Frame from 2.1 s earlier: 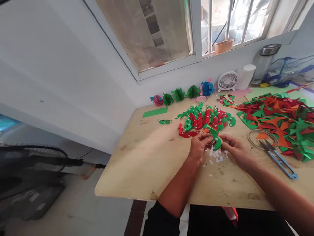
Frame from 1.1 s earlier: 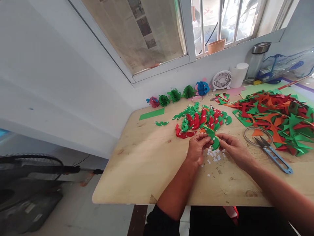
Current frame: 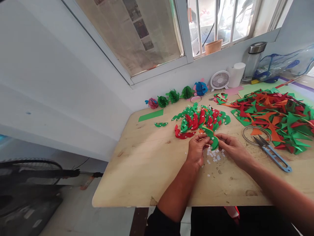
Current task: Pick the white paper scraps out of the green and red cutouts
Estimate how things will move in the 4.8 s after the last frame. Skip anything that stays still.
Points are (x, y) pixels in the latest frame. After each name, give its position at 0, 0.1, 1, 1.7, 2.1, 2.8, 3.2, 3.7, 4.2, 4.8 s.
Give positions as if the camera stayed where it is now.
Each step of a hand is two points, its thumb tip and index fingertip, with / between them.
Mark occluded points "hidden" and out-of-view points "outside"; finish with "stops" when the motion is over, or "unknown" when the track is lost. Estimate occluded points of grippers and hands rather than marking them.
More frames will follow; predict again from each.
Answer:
folded green and red paper cutout: (212, 140) (212, 140) (212, 139) (213, 138) (214, 138) (212, 145) (212, 145) (213, 146) (213, 146) (215, 148)
left hand: (211, 137)/(207, 137) (211, 137)/(207, 137) (212, 137)/(209, 137) (215, 138)/(211, 138) (213, 139)/(209, 136) (209, 144)/(207, 129) (210, 142)/(207, 132) (210, 142)/(209, 133) (211, 143)/(209, 134) (214, 144)/(211, 136)
right hand: (213, 140)/(208, 140) (213, 140)/(208, 140) (213, 140)/(209, 140) (213, 140)/(212, 144) (212, 141)/(214, 146) (212, 147)/(211, 154) (212, 147)/(211, 154) (212, 146)/(212, 154) (213, 147)/(212, 154) (213, 144)/(212, 149)

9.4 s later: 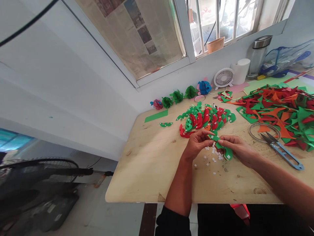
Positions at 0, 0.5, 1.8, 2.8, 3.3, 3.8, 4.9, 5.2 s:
folded green and red paper cutout: (221, 146) (221, 146) (220, 145) (221, 142) (222, 141) (217, 138) (216, 137) (216, 135)
left hand: (215, 143)/(214, 136) (216, 143)/(216, 137) (217, 138)/(216, 134) (213, 133)/(214, 129) (223, 139)/(218, 143) (218, 136)/(214, 140) (215, 133)/(211, 137) (215, 133)/(213, 138)
right hand: (218, 141)/(218, 147) (218, 139)/(219, 148) (215, 141)/(220, 148) (218, 137)/(220, 145) (221, 134)/(222, 143) (217, 138)/(221, 144) (216, 138)/(222, 145) (219, 136)/(221, 141)

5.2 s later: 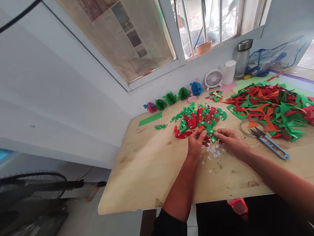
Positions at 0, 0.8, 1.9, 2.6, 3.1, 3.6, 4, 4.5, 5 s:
folded green and red paper cutout: (210, 133) (213, 129) (214, 128) (214, 128) (214, 128) (209, 134) (206, 138) (209, 139) (213, 142)
left hand: (208, 131)/(206, 136) (218, 137)/(212, 137) (219, 140)/(217, 133) (216, 139)/(216, 133) (217, 140)/(216, 134) (205, 131)/(201, 128) (200, 129)/(196, 128) (204, 131)/(201, 130) (209, 133)/(205, 131)
right hand: (212, 134)/(214, 138) (216, 132)/(215, 135) (218, 130)/(216, 133) (216, 130)/(220, 139) (216, 131)/(220, 139) (211, 137)/(218, 144) (207, 144)/(217, 149) (208, 142)/(214, 147) (210, 140)/(212, 145)

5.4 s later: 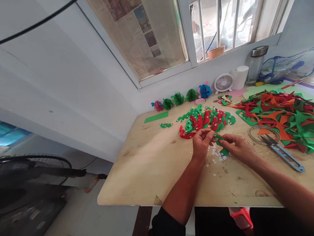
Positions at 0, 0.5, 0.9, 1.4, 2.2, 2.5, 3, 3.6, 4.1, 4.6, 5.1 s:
folded green and red paper cutout: (220, 144) (220, 144) (221, 145) (223, 144) (222, 143) (222, 143) (223, 144) (225, 141) (225, 140) (224, 140) (218, 137)
left hand: (214, 131)/(212, 133) (213, 131)/(211, 133) (214, 131)/(212, 133) (214, 134)/(213, 132) (215, 136)/(216, 137) (215, 137)/(216, 137) (212, 138)/(214, 139) (212, 139)/(214, 138) (221, 137)/(218, 140) (225, 138)/(221, 142) (217, 134)/(215, 137)
right hand: (218, 141)/(222, 148) (216, 142)/(217, 147) (217, 141)/(217, 148) (220, 138)/(219, 145) (221, 141)/(216, 141) (220, 141)/(217, 143) (219, 141)/(217, 145) (222, 136)/(220, 142) (222, 135)/(221, 140) (221, 135)/(219, 140) (220, 136)/(217, 141)

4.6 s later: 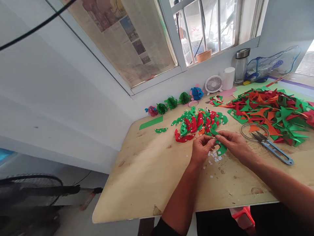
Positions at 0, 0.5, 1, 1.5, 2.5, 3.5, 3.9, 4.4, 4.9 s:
folded green and red paper cutout: (217, 141) (212, 138) stops
left hand: (217, 139)/(214, 142) (210, 136)/(209, 138) (206, 136)/(205, 134) (212, 139)/(213, 138) (212, 139)/(214, 139) (210, 140)/(213, 142) (210, 138)/(212, 139) (204, 138)/(205, 137) (202, 144)/(208, 144)

